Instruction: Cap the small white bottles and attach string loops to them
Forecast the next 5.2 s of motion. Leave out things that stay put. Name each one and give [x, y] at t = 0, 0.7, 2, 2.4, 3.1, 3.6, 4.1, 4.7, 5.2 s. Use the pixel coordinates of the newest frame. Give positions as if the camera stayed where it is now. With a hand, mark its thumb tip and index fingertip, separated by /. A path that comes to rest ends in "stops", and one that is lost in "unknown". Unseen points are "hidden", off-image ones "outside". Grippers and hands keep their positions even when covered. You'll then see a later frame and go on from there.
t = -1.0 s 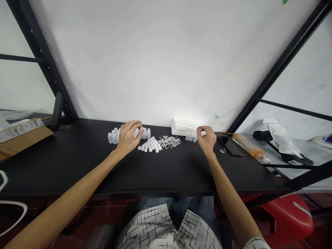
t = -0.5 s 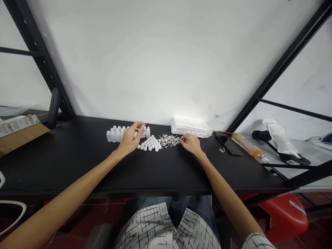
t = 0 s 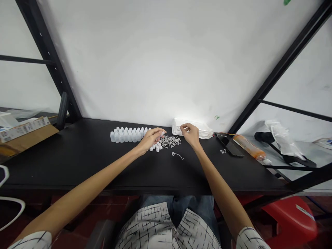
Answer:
white string loop: [183, 129] [166, 138] [164, 138] [162, 140] [162, 139] [165, 138] stops
left hand: [163, 132]/[165, 134] [162, 137]/[165, 137] [164, 137]/[164, 136] [158, 134]/[161, 137] [160, 135]/[162, 133] [165, 137]/[163, 139] [165, 141]/[162, 140] [163, 141]/[161, 141] [164, 141]/[165, 138]
right hand: [181, 128]/[180, 129] [163, 139]/[163, 140] [163, 138]/[160, 137] [161, 143]/[157, 143] [161, 142]/[158, 141] [165, 138]/[164, 137] [164, 139]/[164, 137] [163, 139]/[165, 139] [165, 139]/[164, 135]

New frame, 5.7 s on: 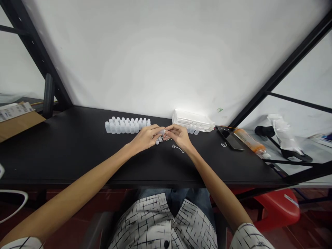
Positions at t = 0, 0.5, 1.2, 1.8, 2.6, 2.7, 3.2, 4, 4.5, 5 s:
small translucent white bottle: [159, 133] [152, 124] [155, 128] [157, 130] stops
white string loop: [164, 131] [161, 120] [163, 123] [164, 126] [164, 128] [164, 128] [164, 128] [163, 123] [162, 123] [160, 122]
left hand: [162, 133]/[167, 130] [155, 126]/[157, 121] [160, 129]/[159, 126] [162, 126]/[158, 129] [161, 126]/[162, 131] [162, 126]/[162, 131] [163, 129]/[164, 131] [162, 127]/[160, 129] stops

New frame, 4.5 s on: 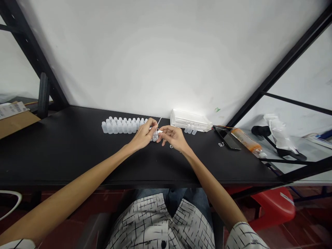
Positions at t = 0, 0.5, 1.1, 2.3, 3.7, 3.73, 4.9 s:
white string loop: [159, 122] [157, 122] [157, 122] [157, 122] [160, 122] [160, 122] [166, 125]
left hand: [158, 126]/[157, 128] [158, 125]/[156, 128] [158, 126]/[156, 129] [158, 125]/[155, 129] [160, 126]/[158, 129] [160, 126]/[158, 129] [165, 133]/[164, 129]
right hand: [158, 134]/[158, 132] [159, 134]/[160, 131] [159, 131]/[160, 136] [158, 133]/[159, 135] [159, 131]/[161, 138] [159, 131]/[161, 139] [170, 125]/[169, 127]

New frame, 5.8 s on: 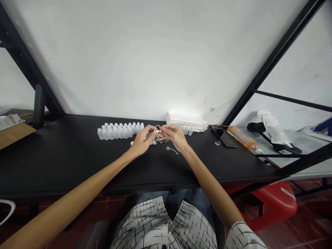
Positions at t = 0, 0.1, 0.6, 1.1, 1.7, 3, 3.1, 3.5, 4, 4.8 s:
small translucent white bottle: [152, 135] [152, 135] [152, 135] [152, 135] [153, 135] [200, 129] [200, 129] [198, 129] stops
left hand: [158, 132]/[158, 133] [158, 132]/[158, 133] [158, 132]/[157, 133] [158, 132]/[157, 133] [159, 133]/[157, 133] [157, 132]/[159, 130] [156, 132]/[159, 130] [154, 129]/[157, 128] [151, 137]/[148, 138] [139, 127]/[139, 126]
right hand: [162, 128]/[162, 129] [162, 128]/[161, 129] [162, 128]/[161, 129] [162, 129]/[160, 130] [160, 130]/[159, 131] [199, 127]/[197, 126] [199, 127]/[197, 127] [198, 127]/[196, 126] [202, 122]/[200, 121] [168, 145]/[170, 147]

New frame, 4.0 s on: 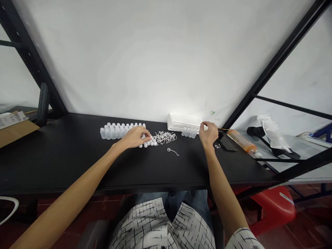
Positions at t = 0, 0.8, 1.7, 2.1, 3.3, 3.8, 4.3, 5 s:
small translucent white bottle: hidden [134, 128] [132, 127] [139, 128] [153, 142] [159, 139] [159, 140] [157, 141]
white string loop: [173, 151] [173, 151] [173, 152] [171, 147] [160, 140] [165, 137] [166, 140] [164, 140]
left hand: [152, 138]/[149, 139] [141, 127]/[140, 126] [139, 124]/[137, 125] [144, 119]/[144, 120] [159, 137]/[163, 133] [163, 140]/[162, 138] [162, 139]/[164, 141] [162, 143]/[165, 142]
right hand: [203, 125]/[201, 124] [169, 146]/[171, 148] [170, 152]/[170, 151] [169, 147]/[169, 147] [160, 140]/[157, 139] [162, 138]/[161, 136] [165, 140]/[162, 138] [162, 141]/[163, 141]

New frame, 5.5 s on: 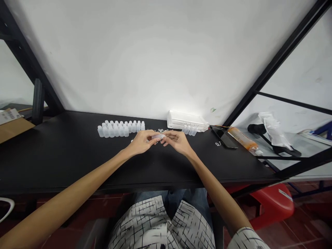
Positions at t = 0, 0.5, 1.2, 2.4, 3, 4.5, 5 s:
small translucent white bottle: [158, 137] [158, 138] [157, 137] [145, 124] [149, 132] [152, 137] [153, 136]
white string loop: [165, 136] [168, 137] [165, 135] [151, 119] [158, 126] [160, 131] [162, 129]
small white bottle cap: hidden hidden hidden [155, 139] [158, 130] [158, 136] [158, 135]
left hand: [161, 139]/[164, 137] [158, 139]/[166, 138] [159, 138]/[164, 134] [149, 123]/[149, 121] [152, 129]/[152, 132] [158, 131]/[154, 133] [158, 131]/[154, 133]
right hand: [163, 138]/[161, 135] [163, 138]/[164, 138] [163, 137]/[162, 134] [156, 139]/[155, 139] [161, 128]/[161, 130] [158, 132]/[160, 140] [157, 134]/[158, 137]

